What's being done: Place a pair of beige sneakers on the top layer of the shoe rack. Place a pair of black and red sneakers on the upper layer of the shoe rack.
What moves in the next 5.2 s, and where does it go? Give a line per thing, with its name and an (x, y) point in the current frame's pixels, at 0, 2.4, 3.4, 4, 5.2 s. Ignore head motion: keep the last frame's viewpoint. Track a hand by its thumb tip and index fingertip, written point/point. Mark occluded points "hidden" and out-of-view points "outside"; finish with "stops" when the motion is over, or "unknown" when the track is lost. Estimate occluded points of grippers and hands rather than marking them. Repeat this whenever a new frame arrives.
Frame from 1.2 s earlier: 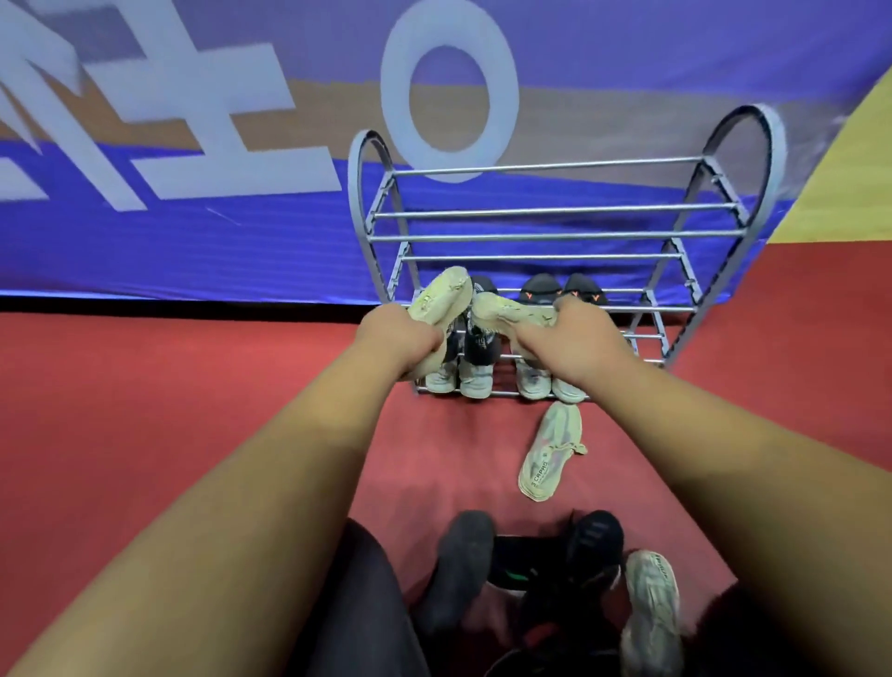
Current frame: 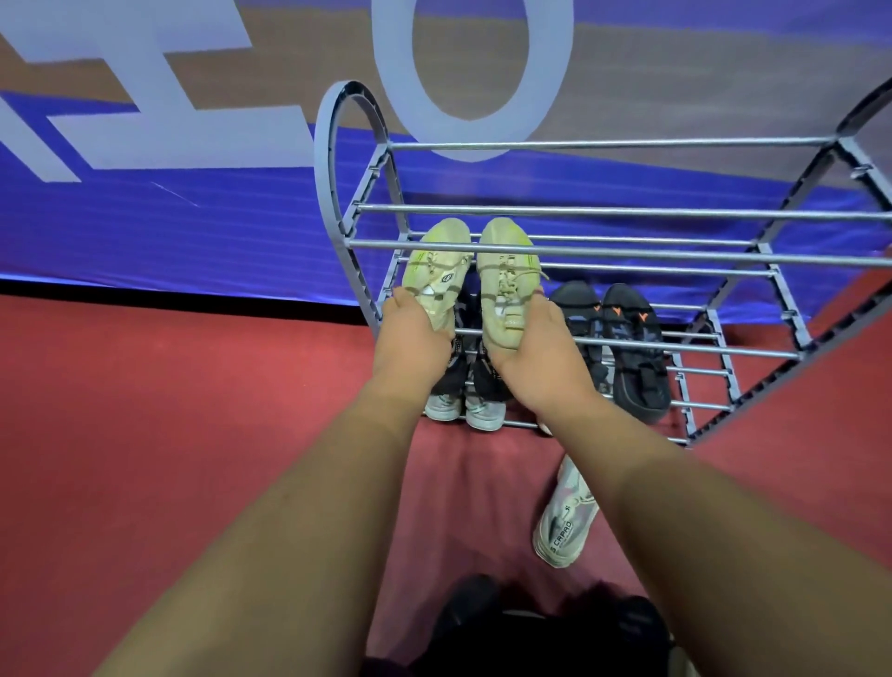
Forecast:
black and red sneaker: (467, 609) (467, 646) (449, 607) (415, 577) (451, 540)
black and red sneaker: (634, 631) outside (577, 624) (564, 598) (604, 625)
left hand: (448, 322)/(406, 294) (502, 665)/(493, 661) (466, 646)/(468, 643) (454, 648)/(392, 631) (473, 634)/(445, 606)
right hand: (489, 341)/(519, 309) outside (609, 638)/(612, 627) outside/(607, 619) outside/(641, 649)

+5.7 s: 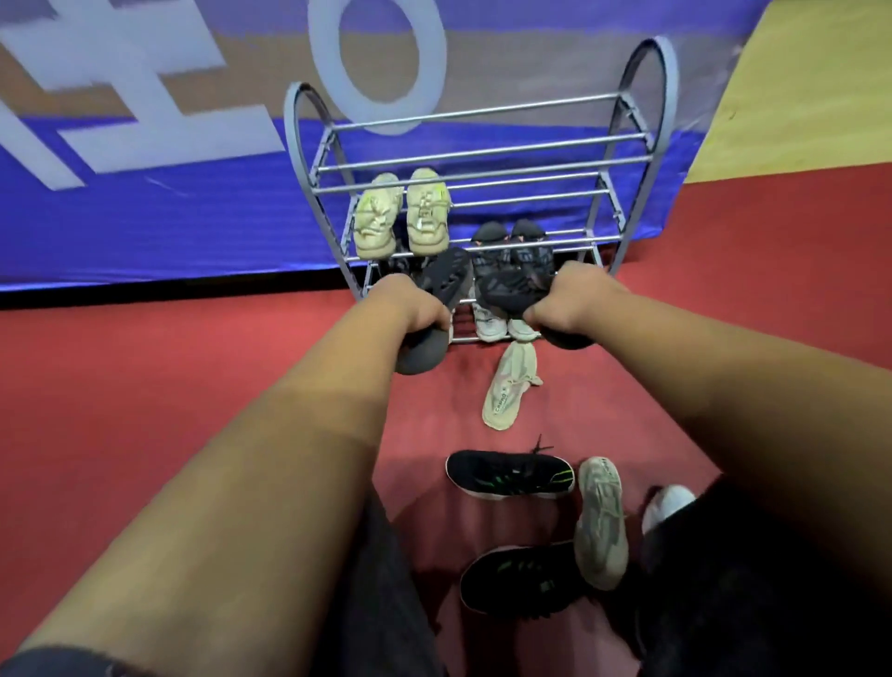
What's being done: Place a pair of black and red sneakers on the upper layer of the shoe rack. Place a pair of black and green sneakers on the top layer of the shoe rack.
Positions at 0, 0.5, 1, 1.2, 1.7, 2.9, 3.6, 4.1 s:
black and red sneaker: (433, 307) (474, 238) (469, 223) (473, 224) (476, 222) (475, 226) (475, 226) hidden
black and red sneaker: (527, 296) (553, 234) (535, 220) (537, 221) (534, 221) (529, 227) (529, 227) hidden
left hand: (453, 326)/(424, 321) (491, 233)/(470, 245) (498, 217)/(476, 234) (504, 232)/(460, 225) (506, 230)/(454, 209) (511, 283)/(480, 296) (495, 473)/(484, 475) (481, 471)/(467, 477)
right hand: (525, 319)/(557, 317) (547, 229)/(586, 224) (522, 218)/(554, 218) (521, 224)/(555, 219) (519, 232)/(545, 215) (553, 275)/(575, 272) (560, 465)/(569, 467) (569, 477)/(573, 461)

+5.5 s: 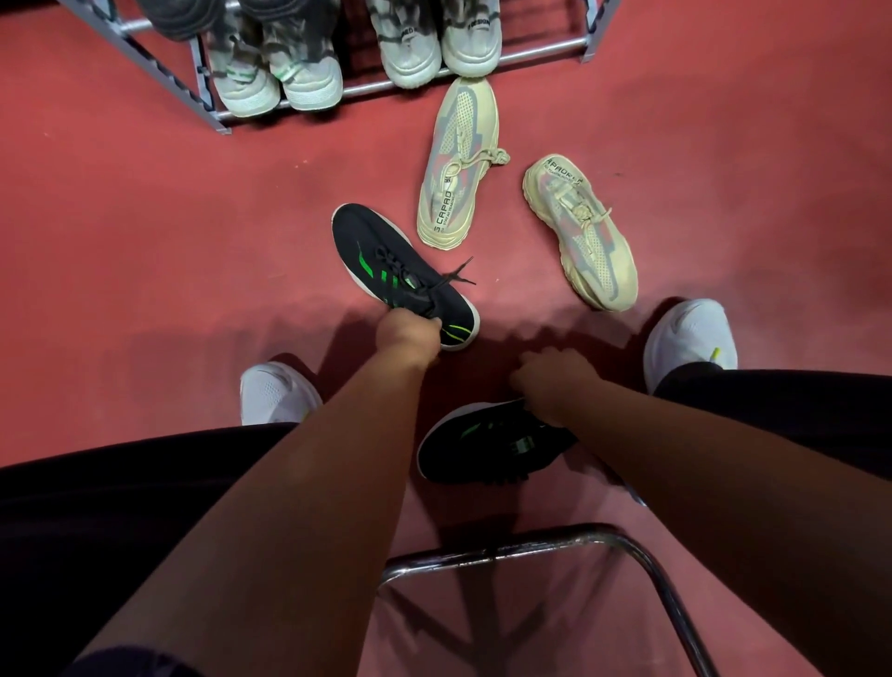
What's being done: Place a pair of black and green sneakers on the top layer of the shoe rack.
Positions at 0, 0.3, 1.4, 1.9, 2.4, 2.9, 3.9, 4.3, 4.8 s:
black and green sneaker: (401, 275) (388, 269) (311, 281) (274, 260) (269, 256) (252, 295) hidden hidden hidden
black and green sneaker: (495, 441) (505, 387) (350, 249) (347, 239) (341, 232) (347, 238) hidden hidden hidden
left hand: (440, 321)/(435, 332) (396, 325)/(390, 328) (374, 321)/(312, 334) (336, 298)/(291, 320) (335, 297)/(278, 313) (313, 302)/(295, 310) unknown
right hand: (526, 397)/(515, 385) (545, 343)/(532, 339) (383, 332)/(402, 258) (385, 329)/(393, 239) (377, 305)/(383, 219) (365, 261)/(410, 211) unknown

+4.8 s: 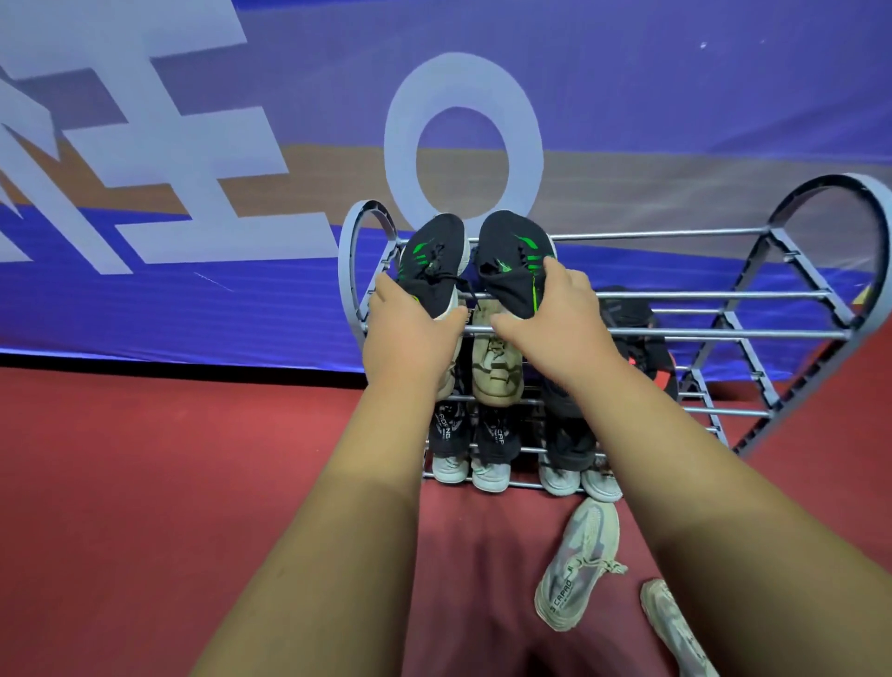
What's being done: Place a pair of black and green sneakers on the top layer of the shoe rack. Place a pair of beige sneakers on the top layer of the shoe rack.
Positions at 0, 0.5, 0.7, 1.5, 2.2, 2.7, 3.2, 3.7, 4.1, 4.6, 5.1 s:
black and green sneaker: (514, 264) (499, 270) (496, 271) (490, 277) stops
beige sneaker with grey-pink panels: (578, 563) (578, 563) (578, 563) (578, 563) (588, 557) (586, 559) (586, 602) outside (585, 592) (587, 595) (640, 619)
beige sneaker with grey-pink panels: (679, 631) (679, 631) (679, 631) (679, 631) (691, 650) (688, 660) (678, 638) (569, 580) (534, 579) (535, 566) (541, 611)
left hand: (460, 307)/(393, 285) (444, 313)/(400, 285) (442, 326)/(405, 291) (547, 498)/(530, 520) (569, 621)/(541, 590) (572, 625)/(541, 588) outside/(561, 621) (526, 606)/(533, 599) (526, 632)/(519, 617) (554, 648)/(507, 611) outside/(522, 643)
right hand: (498, 315)/(525, 278) (475, 329)/(495, 282) (481, 331)/(497, 279) (658, 533)/(656, 507) (692, 672)/(720, 654) outside/(653, 627) (638, 670)/(707, 631) (553, 621)/(589, 572) (561, 646)/(600, 603) (566, 671)/(605, 600) (622, 654)/(660, 602)

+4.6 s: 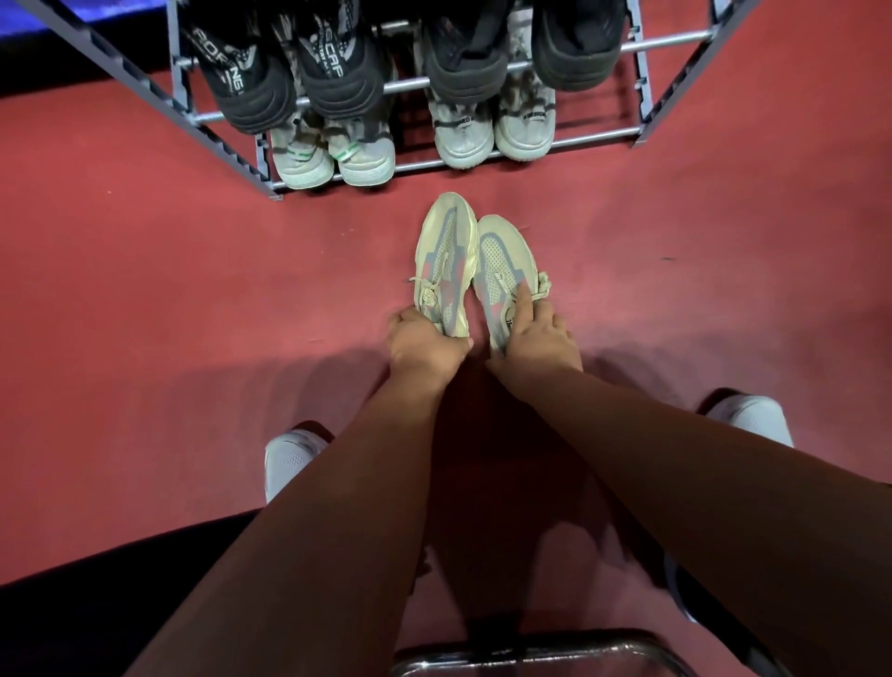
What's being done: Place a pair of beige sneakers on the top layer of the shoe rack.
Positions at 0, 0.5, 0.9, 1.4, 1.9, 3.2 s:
beige sneaker with grey-pink panels: (506, 281) (571, 289) hidden hidden hidden hidden
beige sneaker with grey-pink panels: (445, 265) (443, 305) (452, 201) hidden hidden hidden
left hand: (473, 342)/(418, 321) (460, 384)/(425, 352) (500, 402)/(395, 345) unknown
right hand: (487, 358)/(529, 281) (546, 333)/(597, 263) (866, 176)/outside unknown

